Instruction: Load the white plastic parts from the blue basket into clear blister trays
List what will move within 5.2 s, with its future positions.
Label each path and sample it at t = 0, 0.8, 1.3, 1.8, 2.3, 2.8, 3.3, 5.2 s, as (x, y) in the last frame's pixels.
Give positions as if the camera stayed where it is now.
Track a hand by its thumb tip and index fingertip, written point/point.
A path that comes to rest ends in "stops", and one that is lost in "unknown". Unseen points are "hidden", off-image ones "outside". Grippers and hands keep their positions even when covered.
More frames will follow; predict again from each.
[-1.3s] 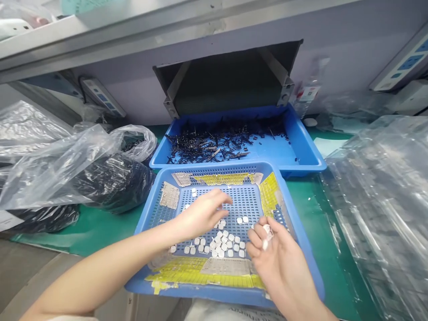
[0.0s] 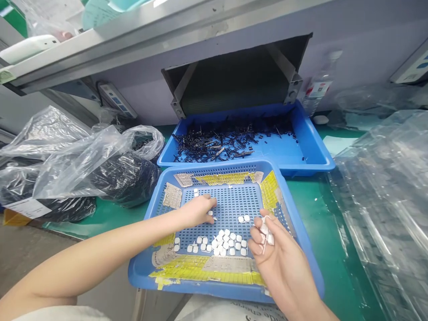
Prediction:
handful of white plastic parts: (265, 233) (264, 232) (258, 231) (255, 237) (255, 235) (288, 239) (296, 244) (276, 239)
left hand: (211, 221)/(212, 210) (226, 237)/(230, 230) (229, 214)/(226, 215) (235, 213)/(228, 213) (253, 220)/(259, 224) (244, 227)/(246, 213) (258, 233)/(259, 224) (237, 240)/(238, 237)
right hand: (264, 216)/(263, 211) (271, 216)/(267, 212) (271, 213)/(258, 204) (257, 224)/(253, 204) (265, 213)/(257, 211) (286, 219)/(287, 224) (295, 224)/(295, 231) (273, 215)/(272, 220)

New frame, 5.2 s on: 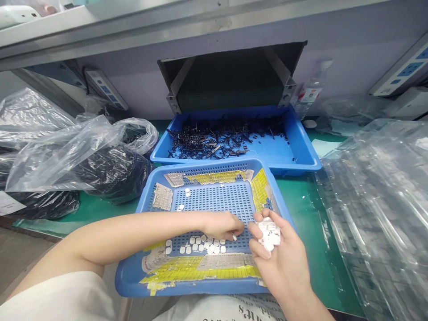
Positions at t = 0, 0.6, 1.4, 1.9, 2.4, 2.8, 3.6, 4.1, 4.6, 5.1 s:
handful of white plastic parts: (269, 234) (264, 240) hidden outside hidden hidden hidden hidden hidden hidden
handful of white plastic parts: (203, 245) (203, 245) (203, 245) (203, 245) (203, 245) (223, 220) (259, 245) (259, 244) (258, 242) (256, 235)
left hand: (231, 236)/(233, 233) (259, 211)/(257, 210) unknown

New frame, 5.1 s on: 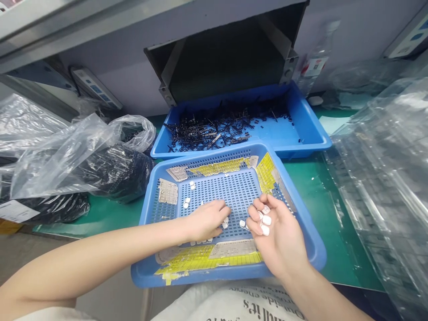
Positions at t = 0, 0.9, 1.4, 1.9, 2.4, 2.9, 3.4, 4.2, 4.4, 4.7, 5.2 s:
left hand: (218, 228)/(227, 218) (216, 217)/(219, 209) (209, 236)/(211, 231) (220, 237)/(219, 235) (220, 211)/(221, 212) (197, 236)/(199, 221) (199, 237)/(199, 236) (244, 180)/(237, 184) (245, 229)/(247, 224) (236, 227)/(237, 226) (184, 204)/(187, 206)
right hand: (265, 194)/(266, 204) (254, 196)/(254, 205) (254, 196)/(255, 206) (255, 197)/(255, 206) (254, 195)/(252, 194) (251, 196)/(248, 199) (252, 197)/(249, 202) (264, 197)/(260, 201) (269, 194)/(263, 189) (265, 195)/(258, 187) (252, 200)/(250, 188)

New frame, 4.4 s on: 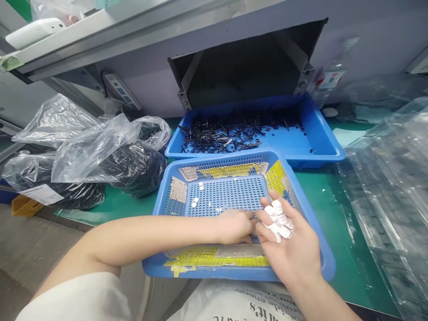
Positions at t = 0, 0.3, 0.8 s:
handful of white plastic parts: (278, 220) (276, 221) (269, 222)
left hand: (252, 233)/(253, 228) (242, 230)/(244, 229) (192, 203)/(196, 205)
right hand: (279, 200)/(273, 194) (275, 200)/(268, 192) (262, 204)/(260, 192)

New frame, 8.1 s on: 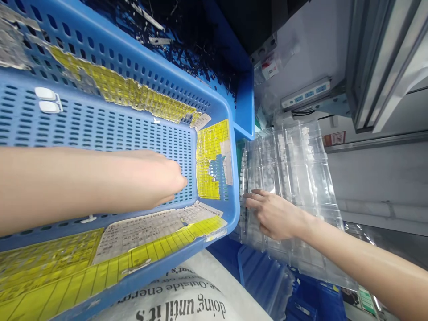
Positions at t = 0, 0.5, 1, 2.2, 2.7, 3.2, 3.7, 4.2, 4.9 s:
right hand: (258, 225)/(259, 220) (252, 216)/(243, 217) (248, 217)/(248, 222) unknown

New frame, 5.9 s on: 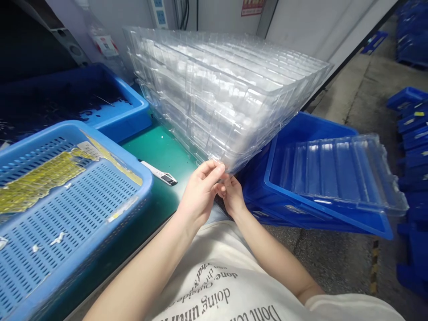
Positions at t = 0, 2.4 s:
left hand: (227, 167)/(222, 169) (230, 161)/(241, 127)

